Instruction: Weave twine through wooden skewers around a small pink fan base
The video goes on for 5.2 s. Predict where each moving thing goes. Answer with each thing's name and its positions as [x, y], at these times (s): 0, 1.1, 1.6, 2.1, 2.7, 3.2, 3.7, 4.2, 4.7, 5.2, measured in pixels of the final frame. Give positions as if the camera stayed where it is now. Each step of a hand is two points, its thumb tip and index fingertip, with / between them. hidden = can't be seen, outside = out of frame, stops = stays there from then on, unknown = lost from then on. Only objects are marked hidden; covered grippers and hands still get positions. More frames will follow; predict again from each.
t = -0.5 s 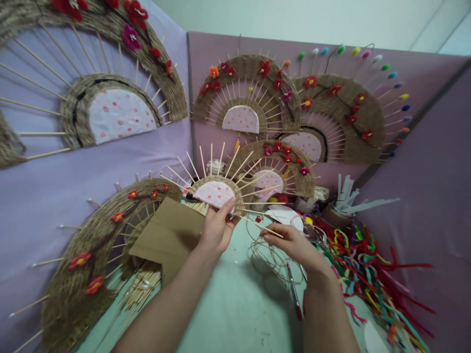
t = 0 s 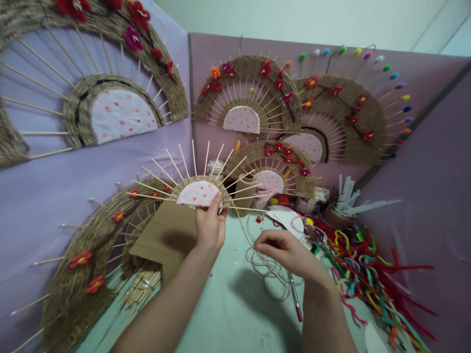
small pink fan base with skewers: [199, 190] [242, 211] [236, 227] [227, 238] [223, 239] [225, 230] [228, 233] [232, 234] [233, 236] [234, 239]
red and yellow scissors: hidden hidden [333, 301] [320, 300] [335, 352] outside [269, 348] [272, 339] [274, 348] outside
left hand: [222, 194]/[211, 190] [260, 220]/[256, 216] [252, 235]/[251, 230] [239, 247]/[237, 242] [235, 250]/[233, 245] [236, 240]/[234, 236] [236, 241]/[235, 239] [238, 245]/[240, 242] [240, 245]/[241, 242] [243, 248]/[244, 245]
right hand: [255, 245]/[257, 253] [278, 213]/[277, 216] [273, 248]/[272, 234] [328, 321]/[327, 315] outside outside outside [266, 345]/outside outside [274, 349]/outside

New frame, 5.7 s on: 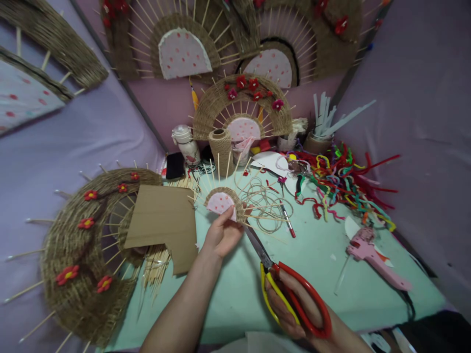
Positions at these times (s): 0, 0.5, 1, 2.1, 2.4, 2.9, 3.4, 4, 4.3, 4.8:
small pink fan base with skewers: [222, 201] [223, 206] [225, 207] [222, 199] [222, 199] [218, 203] [215, 205] [220, 207] [223, 208] [229, 209]
red and yellow scissors: [276, 274] [276, 279] [273, 277] [306, 266] [309, 232] [307, 206] [313, 211] stops
left hand: [235, 207]/[238, 204] [234, 209]/[241, 211] [234, 209]/[240, 216] [233, 202]/[240, 196] [234, 202]/[239, 198] [230, 205]/[233, 201] [228, 205]/[232, 201] [233, 208]/[235, 206] [238, 212]/[236, 208] [245, 218]/[243, 215]
right hand: [276, 268]/[272, 294] [277, 277]/[271, 295] [280, 276]/[270, 277] [295, 266]/[305, 271] [313, 242]/[318, 240] [306, 216]/[308, 211] [242, 234]/[243, 226] [245, 226]/[245, 226] [250, 226]/[249, 226] [256, 224]/[256, 223]

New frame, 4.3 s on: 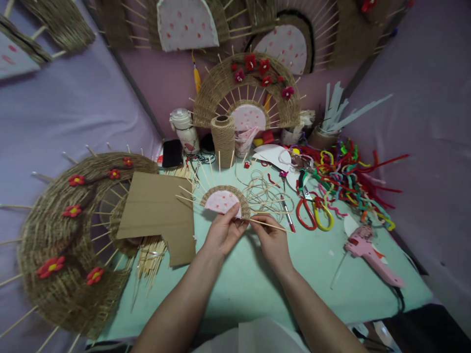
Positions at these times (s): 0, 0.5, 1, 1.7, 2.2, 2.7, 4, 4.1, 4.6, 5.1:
small pink fan base with skewers: [224, 200] [230, 201] [233, 202] [239, 192] [224, 190] [230, 249] [243, 248] stops
pink hot glue gun: [369, 255] [369, 255] [369, 255] [369, 255] [369, 255] [369, 255] [367, 251] [355, 247] [290, 233] [285, 229]
left hand: [239, 205]/[237, 201] [247, 211]/[244, 209] [247, 212]/[245, 207] [240, 203]/[244, 201] [233, 217]/[212, 180] [251, 221]/[252, 213] [255, 224]/[258, 224] [255, 223]/[258, 224] [251, 220]/[255, 222] [252, 219]/[255, 222]
right hand: [251, 220]/[250, 220] [258, 218]/[257, 217] [258, 219]/[258, 218] [254, 213]/[244, 211] [239, 185]/[238, 187] [276, 225]/[279, 217] [363, 259]/[353, 252] [353, 256]/[342, 251] [293, 240]/[287, 250] [287, 236]/[284, 245]

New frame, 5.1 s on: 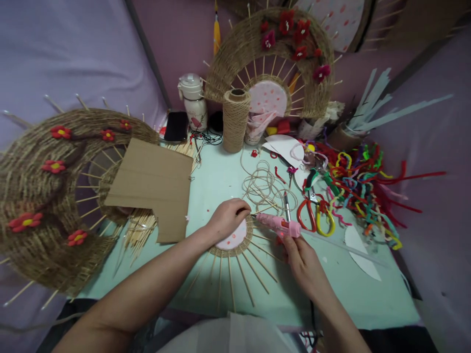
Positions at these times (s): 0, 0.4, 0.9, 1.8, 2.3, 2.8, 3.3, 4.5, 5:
pink hot glue gun: [283, 227] [283, 228] [283, 230] [363, 265] [360, 270] stops
left hand: [249, 211]/[252, 214] [249, 210]/[252, 214] [250, 210]/[252, 214] [252, 211]/[254, 214] [250, 211]/[254, 213] [245, 211]/[253, 211] [241, 211]/[251, 208] [245, 220]/[252, 208] [245, 220]/[252, 210]
right hand: [284, 235]/[278, 243] [286, 236]/[280, 246] [285, 237]/[279, 245] [361, 272]/[367, 263] [269, 215]/[265, 213] [253, 208]/[253, 210] [254, 211]/[254, 216] [252, 221]/[253, 222] [260, 223]/[256, 220]

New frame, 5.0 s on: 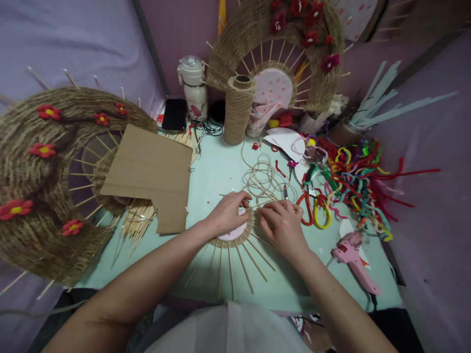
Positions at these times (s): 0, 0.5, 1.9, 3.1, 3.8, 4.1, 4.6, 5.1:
small pink fan base with skewers: [234, 231] [234, 231] [234, 231] [232, 242] [235, 248] [235, 244] [232, 243] [233, 249]
left hand: [246, 212]/[253, 202] [247, 212]/[252, 209] [246, 212]/[255, 198] [256, 217]/[255, 217] [258, 216]/[259, 219] [256, 212]/[257, 215] [257, 214]/[254, 217] [260, 218]/[258, 220]
right hand: [261, 214]/[257, 212] [257, 216]/[251, 212] [256, 216]/[250, 212] [261, 234]/[257, 221] [298, 251]/[295, 242] [307, 248]/[304, 241] [304, 245]/[298, 239] [272, 242]/[265, 230]

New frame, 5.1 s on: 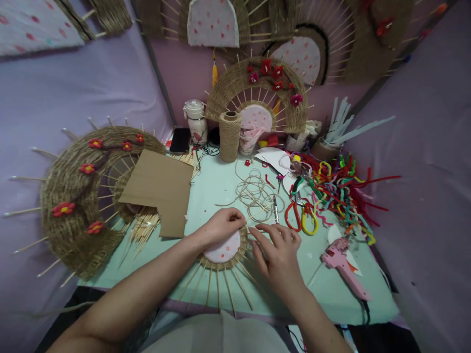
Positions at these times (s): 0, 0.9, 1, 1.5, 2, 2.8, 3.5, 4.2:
small pink fan base with skewers: [224, 249] [224, 248] [224, 248] [224, 248] [221, 256] [221, 259] [203, 184] [250, 204]
left hand: [246, 221]/[246, 224] [243, 209]/[246, 224] [243, 209]/[247, 224] [242, 209]/[245, 213] [251, 231]/[244, 235] [249, 231]/[244, 239] [196, 169]/[197, 168] [242, 206]/[256, 190]
right hand: [256, 240]/[250, 231] [252, 244]/[247, 236] [252, 243]/[249, 233] [259, 242]/[256, 237] [261, 243]/[257, 238] [262, 244]/[256, 239] [280, 237]/[281, 230] [234, 244]/[230, 244]

